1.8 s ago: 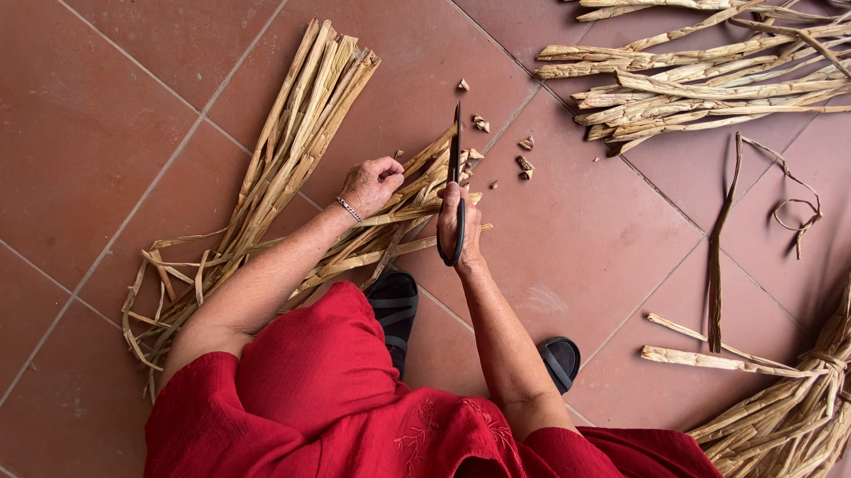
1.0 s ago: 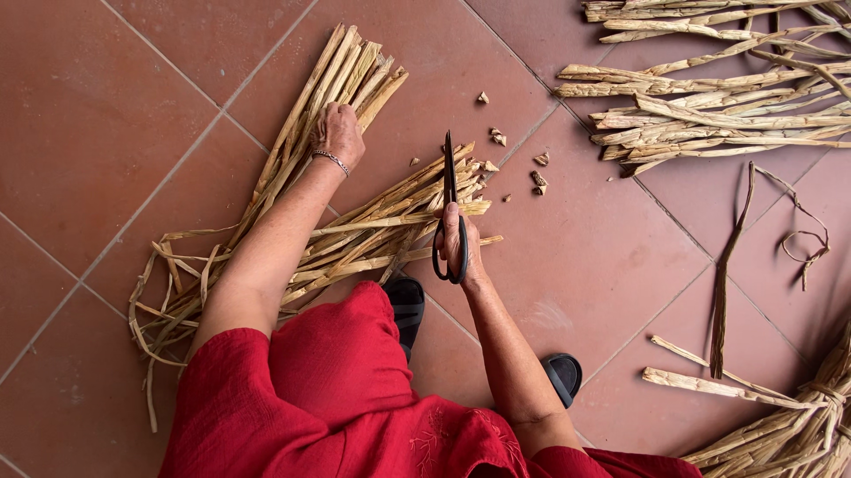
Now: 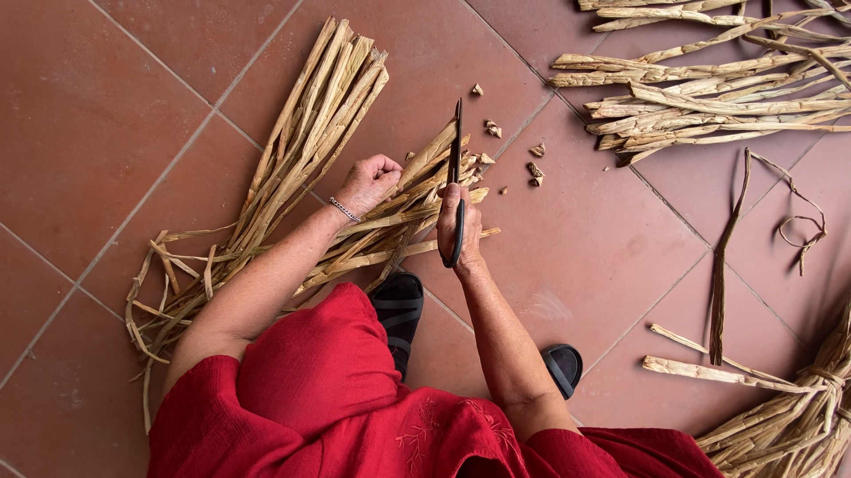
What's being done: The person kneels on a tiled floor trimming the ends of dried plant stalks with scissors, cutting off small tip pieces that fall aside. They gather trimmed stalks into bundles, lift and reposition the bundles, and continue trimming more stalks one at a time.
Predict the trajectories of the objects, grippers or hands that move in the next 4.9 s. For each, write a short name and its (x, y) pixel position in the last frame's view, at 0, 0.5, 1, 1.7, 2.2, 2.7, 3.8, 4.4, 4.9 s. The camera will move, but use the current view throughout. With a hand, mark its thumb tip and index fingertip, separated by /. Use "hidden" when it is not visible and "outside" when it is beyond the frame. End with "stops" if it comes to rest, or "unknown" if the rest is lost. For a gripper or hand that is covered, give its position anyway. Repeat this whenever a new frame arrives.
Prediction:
black-handled scissors: (455, 181) (457, 177) (463, 176) (440, 197) (441, 199) (447, 188) (453, 184) (435, 194) (435, 186)
left hand: (399, 173)/(401, 173) (401, 176)/(402, 175) (392, 170)/(390, 167) (363, 155)/(362, 153) (341, 118)/(337, 109) (370, 147)/(370, 149) (393, 176)/(390, 165) (381, 153)/(378, 148) (386, 152)/(383, 145)
right hand: (455, 186)/(441, 198) (462, 183)/(445, 186) (470, 179)/(446, 192) (445, 191)/(431, 222) (448, 196)/(428, 213) (453, 188)/(433, 197) (458, 187)/(436, 196) (440, 195)/(425, 217) (435, 188)/(429, 198)

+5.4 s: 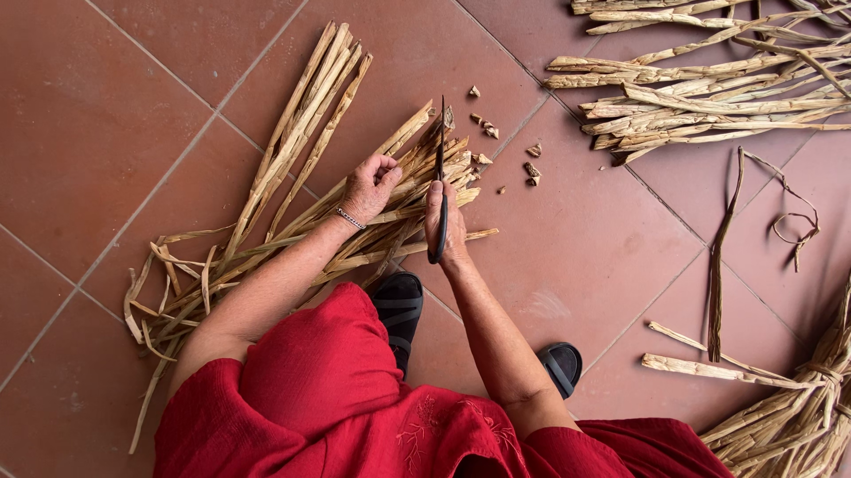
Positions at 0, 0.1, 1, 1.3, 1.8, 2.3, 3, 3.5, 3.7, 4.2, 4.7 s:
left hand: (402, 169)/(397, 165) (404, 166)/(398, 162) (412, 169)/(408, 171) (405, 165)/(401, 166) (403, 172)/(401, 169) (391, 164)/(395, 158) (378, 156)/(377, 161) (392, 173)/(391, 175) (394, 174)/(392, 175) (376, 153)/(370, 160) (375, 158)/(372, 157)
right hand: (438, 184)/(438, 183) (436, 185)/(430, 192) (419, 189)/(419, 199) (432, 185)/(422, 198) (446, 178)/(435, 185) (444, 180)/(418, 201) (442, 184)/(419, 195) (445, 174)/(431, 183) (443, 176)/(432, 184) (439, 179)/(421, 196) (438, 181)/(421, 195)

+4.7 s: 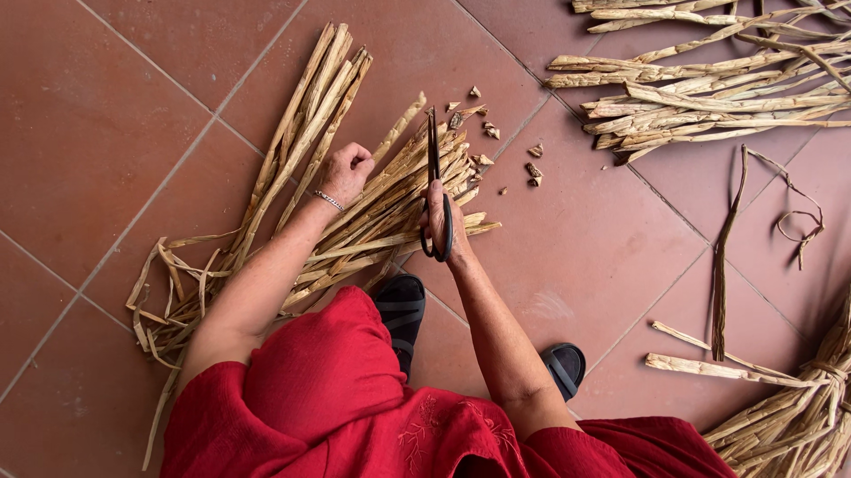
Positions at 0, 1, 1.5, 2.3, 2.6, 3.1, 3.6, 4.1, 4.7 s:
black-handled scissors: (435, 183) (451, 171) (427, 194) (445, 166) (447, 168) (458, 171) (441, 176) (444, 169) (452, 169)
left hand: (375, 159)/(372, 158) (382, 172)/(378, 171) (335, 147)/(320, 132) (368, 178)/(366, 176) (372, 179)/(370, 177) (361, 157)/(355, 153) (334, 137)/(333, 142) (385, 175)/(386, 178) (395, 181)/(396, 185)
right hand: (438, 182)/(422, 195) (454, 174)/(434, 184) (428, 186)/(416, 212) (445, 171)/(436, 175) (446, 172)/(438, 179) (461, 172)/(441, 181) (443, 178)/(427, 187) (444, 174)/(431, 177) (455, 172)/(438, 181)

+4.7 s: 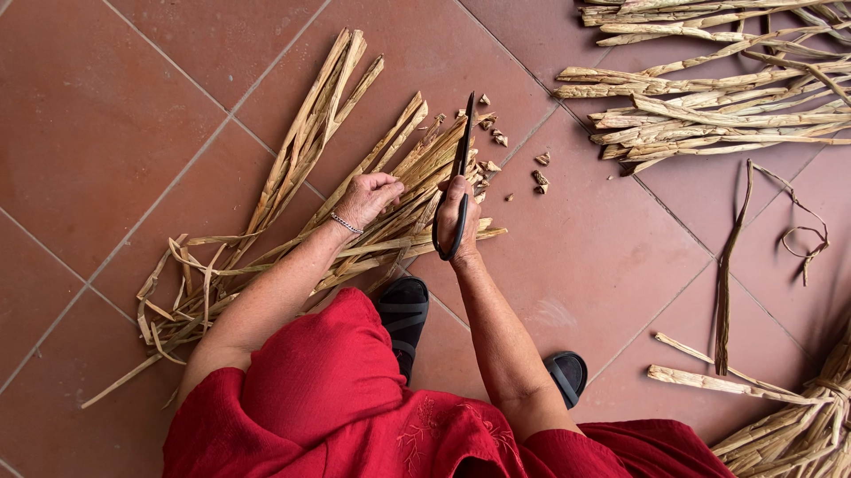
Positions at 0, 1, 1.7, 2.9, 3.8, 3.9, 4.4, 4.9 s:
black-handled scissors: (459, 175) (451, 183) (470, 168) (462, 186) (450, 169) (449, 169) (460, 168) (441, 188)
left hand: (402, 186)/(402, 190) (371, 150)/(362, 150) (393, 194)/(387, 187) (341, 136)/(333, 135) (382, 185)/(384, 183) (382, 185)/(384, 182) (375, 173)/(373, 172) (341, 143)/(330, 136)
right hand: (462, 179)/(445, 187) (455, 185)/(438, 191) (471, 173)/(456, 178) (464, 188)/(445, 196) (450, 174)/(437, 178) (449, 175)/(438, 180) (460, 172)/(442, 178) (441, 189)/(428, 198)

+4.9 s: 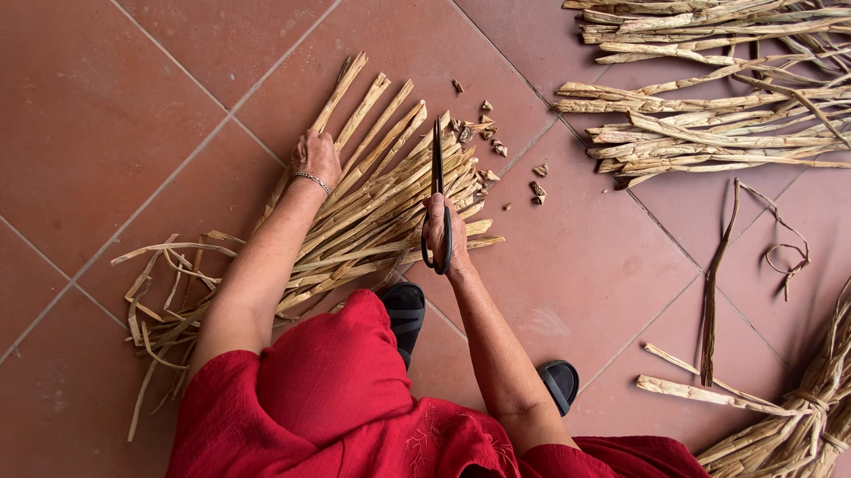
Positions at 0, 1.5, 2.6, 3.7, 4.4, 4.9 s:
black-handled scissors: (437, 194) (449, 177) (444, 177) (445, 178) (451, 180) (435, 187)
left hand: (339, 145)/(327, 138) (378, 191)/(373, 189) (375, 186)/(371, 183) (385, 194)/(385, 190) (384, 197)/(383, 195) (369, 168)/(362, 173)
right hand: (438, 195)/(424, 203) (449, 181)/(437, 189) (443, 181)/(431, 192) (445, 183)/(432, 192) (462, 180)/(436, 189) (443, 186)/(419, 200)

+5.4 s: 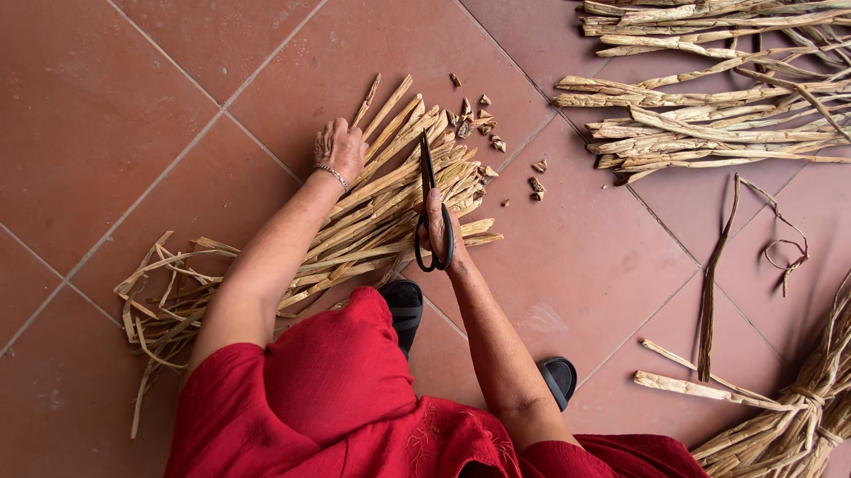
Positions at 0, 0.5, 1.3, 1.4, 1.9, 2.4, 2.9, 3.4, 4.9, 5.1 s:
black-handled scissors: (431, 199) (447, 171) (467, 169) (487, 170) (560, 208) stops
bundle of dried stalks: (359, 223) (359, 223) (359, 223) (359, 223) (346, 223) (336, 231) (348, 239) (351, 236) (540, 126) (561, 122)
left hand: (366, 141)/(358, 135) (377, 164)/(376, 165) (372, 165)/(372, 163) (362, 164)/(357, 150) (342, 216)/(300, 167) (321, 228)/(283, 187) (357, 294)/(319, 209) (346, 284)/(308, 219) (365, 147)/(335, 131) (319, 110)/(294, 105)
right hand: (438, 191)/(417, 212) (448, 171)/(433, 182) (471, 170)/(449, 179) (485, 171)/(471, 178) (544, 229)/(575, 209) (554, 219)/(568, 213) (408, 267)/(404, 260) (396, 267)/(394, 258) (618, 111)/(624, 111) (665, 135)/(669, 118)

